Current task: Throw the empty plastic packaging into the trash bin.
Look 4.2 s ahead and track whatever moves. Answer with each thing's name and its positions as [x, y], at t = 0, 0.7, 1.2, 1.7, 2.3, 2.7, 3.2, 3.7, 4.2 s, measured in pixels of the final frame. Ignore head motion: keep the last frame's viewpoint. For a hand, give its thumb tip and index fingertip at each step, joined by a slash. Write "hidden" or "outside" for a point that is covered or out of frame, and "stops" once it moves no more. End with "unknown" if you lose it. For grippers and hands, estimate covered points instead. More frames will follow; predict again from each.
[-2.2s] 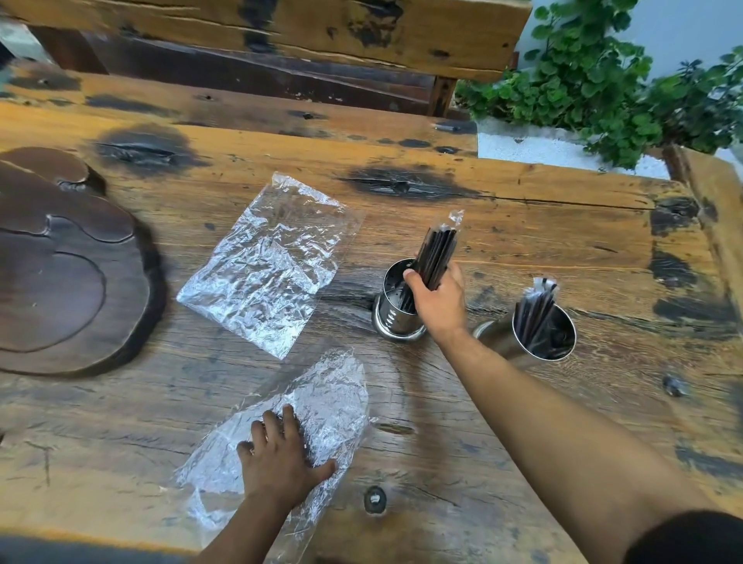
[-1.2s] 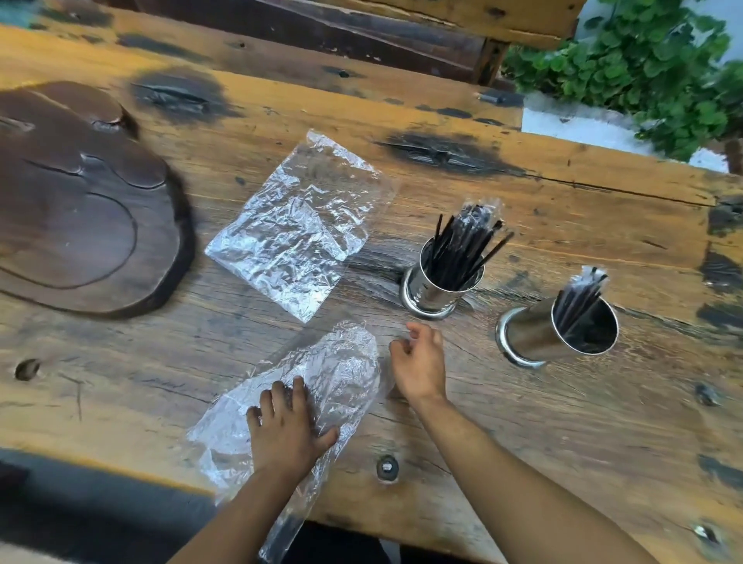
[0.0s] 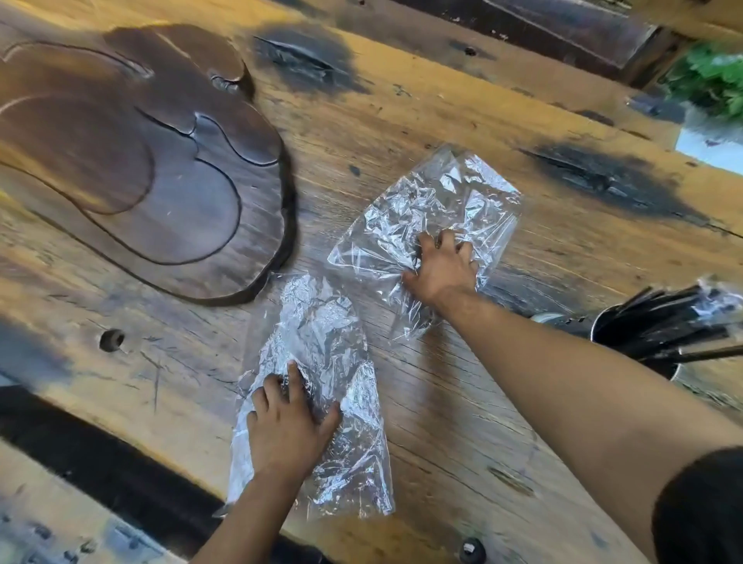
long crumpled clear plastic bag: [311, 395] [347, 463] [494, 551] outside outside outside outside outside outside
rectangular clear plastic bag: [430, 235] [503, 460] outside outside outside outside outside outside outside
left hand: [336, 401]/[289, 365] [341, 478]/[339, 447] outside/[496, 523] outside outside outside outside outside outside
right hand: [404, 277]/[422, 240] [459, 460]/[446, 436] outside outside outside outside outside outside outside

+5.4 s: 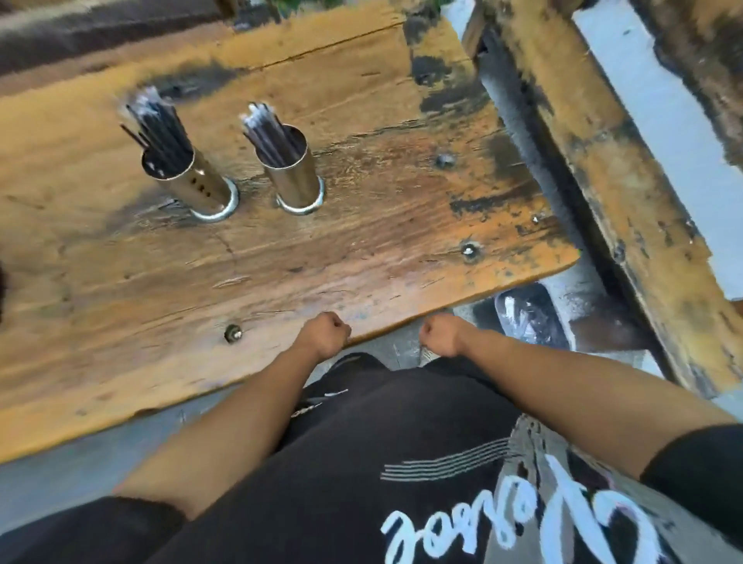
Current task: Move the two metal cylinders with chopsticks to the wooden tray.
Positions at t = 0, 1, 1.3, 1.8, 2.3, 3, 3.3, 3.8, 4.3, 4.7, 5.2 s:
bundle of black chopsticks: [160, 136] [160, 136] [160, 136] [162, 136] [160, 148] [77, 224] outside outside outside outside outside
perforated metal cylinder: [194, 184] [194, 184] [194, 184] [190, 182] [193, 197] [137, 269] [55, 314] outside outside outside outside
smooth metal cylinder with chopsticks: [291, 172] [291, 172] [291, 172] [297, 175] [292, 176] [231, 202] [159, 230] [46, 289] outside outside outside
left hand: [341, 327]/[340, 336] [210, 222]/[183, 234] [206, 196]/[145, 194] [216, 178]/[169, 168] [215, 191]/[173, 183] [162, 256]/[111, 258] [85, 300]/[26, 304] outside outside outside outside
right hand: [422, 329]/[422, 339] [304, 209]/[332, 178] [284, 202]/[318, 164] [273, 189]/[297, 154] [265, 189]/[294, 161] [218, 230]/[229, 180] [137, 265]/[158, 206] outside/[33, 269] outside outside outside

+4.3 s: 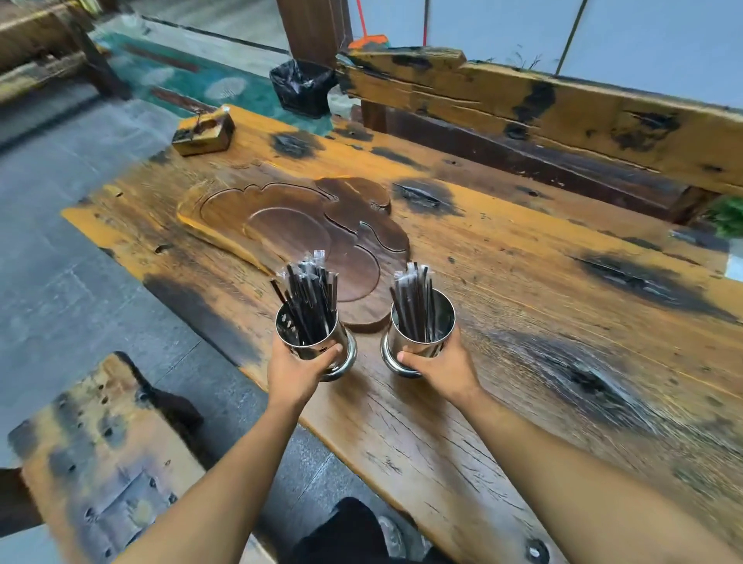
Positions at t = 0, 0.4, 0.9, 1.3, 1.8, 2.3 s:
bundle of black chopsticks: [309, 302] [261, 236] [241, 192] [230, 180] [245, 165] [252, 176]
perforated metal cylinder: [316, 342] [271, 274] [250, 228] [238, 215] [250, 197] [257, 203]
smooth metal cylinder with chopsticks: [419, 331] [360, 278] [323, 245] [308, 233] [299, 223] [301, 226]
left hand: [342, 348]/[308, 320] [288, 279]/[262, 255] [261, 233]/[248, 210] [248, 220]/[232, 198] [254, 202]/[248, 185] [258, 207]/[257, 191]
right hand: [397, 356]/[431, 317] [336, 299]/[369, 273] [295, 254]/[328, 247] [284, 241]/[316, 235] [275, 226]/[306, 229] [275, 230]/[311, 230]

